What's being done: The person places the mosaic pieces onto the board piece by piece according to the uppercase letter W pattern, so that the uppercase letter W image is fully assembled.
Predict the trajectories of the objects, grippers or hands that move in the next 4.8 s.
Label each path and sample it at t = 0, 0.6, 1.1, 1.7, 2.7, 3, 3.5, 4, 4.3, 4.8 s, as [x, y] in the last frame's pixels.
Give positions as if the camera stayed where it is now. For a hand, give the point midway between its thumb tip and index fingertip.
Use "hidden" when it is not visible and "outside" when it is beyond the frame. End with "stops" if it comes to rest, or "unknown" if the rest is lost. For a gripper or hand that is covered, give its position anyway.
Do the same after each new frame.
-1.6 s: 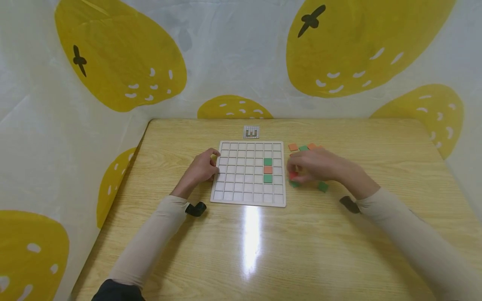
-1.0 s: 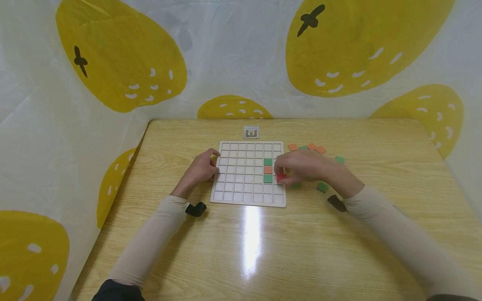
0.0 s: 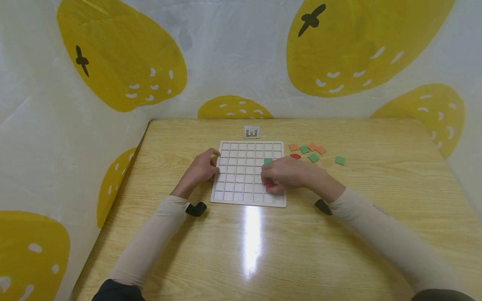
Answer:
right hand: [274, 188] [274, 188] [273, 187] [283, 184] [303, 185] stops

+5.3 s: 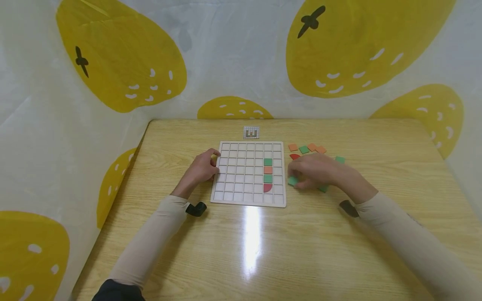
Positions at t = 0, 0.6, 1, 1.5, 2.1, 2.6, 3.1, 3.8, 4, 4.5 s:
green square tile: [293, 181] [284, 178] [277, 178] [271, 179] [265, 181] [259, 185] stops
right hand: [300, 184] [291, 180] [284, 180] [279, 181] [271, 184] [266, 187] [264, 187] [267, 188] [268, 188] [276, 178]

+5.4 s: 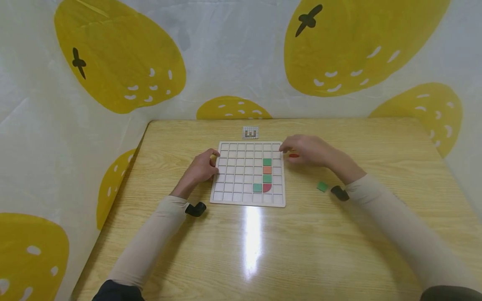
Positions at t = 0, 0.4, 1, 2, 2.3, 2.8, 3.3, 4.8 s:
orange square tile: [292, 146] [292, 146] [292, 146] [292, 147] [292, 147] [293, 148] [292, 146] [279, 159]
right hand: [289, 156] [294, 149] [297, 147] [298, 148] [297, 147] [298, 148] [299, 148] [284, 160]

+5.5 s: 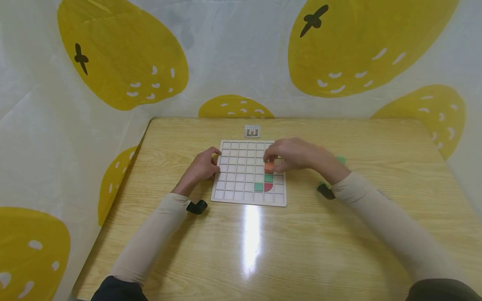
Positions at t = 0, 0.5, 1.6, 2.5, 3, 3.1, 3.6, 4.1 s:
orange square tile: [270, 166] [261, 174] [248, 186] stops
right hand: [275, 167] [267, 176] [253, 188] [265, 182] [282, 173] [286, 171] [306, 165] [316, 161]

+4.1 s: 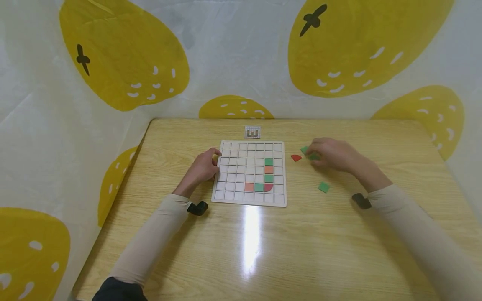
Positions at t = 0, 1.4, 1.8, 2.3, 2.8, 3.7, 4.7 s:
green square tile: [314, 156] [312, 162] [310, 162] [310, 163] [307, 161] [286, 164] [260, 172]
right hand: [316, 161] [319, 164] [318, 166] [318, 166] [314, 165] [292, 165] [265, 173]

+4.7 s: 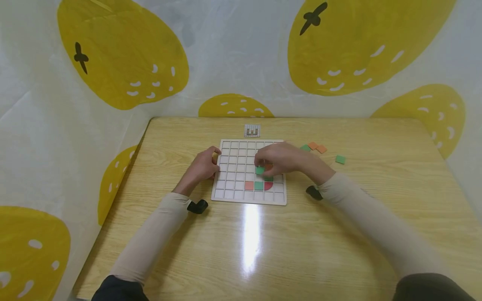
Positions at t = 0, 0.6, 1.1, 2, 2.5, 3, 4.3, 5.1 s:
green square tile: [260, 171] [251, 174] stops
right hand: [265, 172] [256, 176] [254, 179] [271, 169] [295, 157] [313, 152] [327, 151] [328, 152]

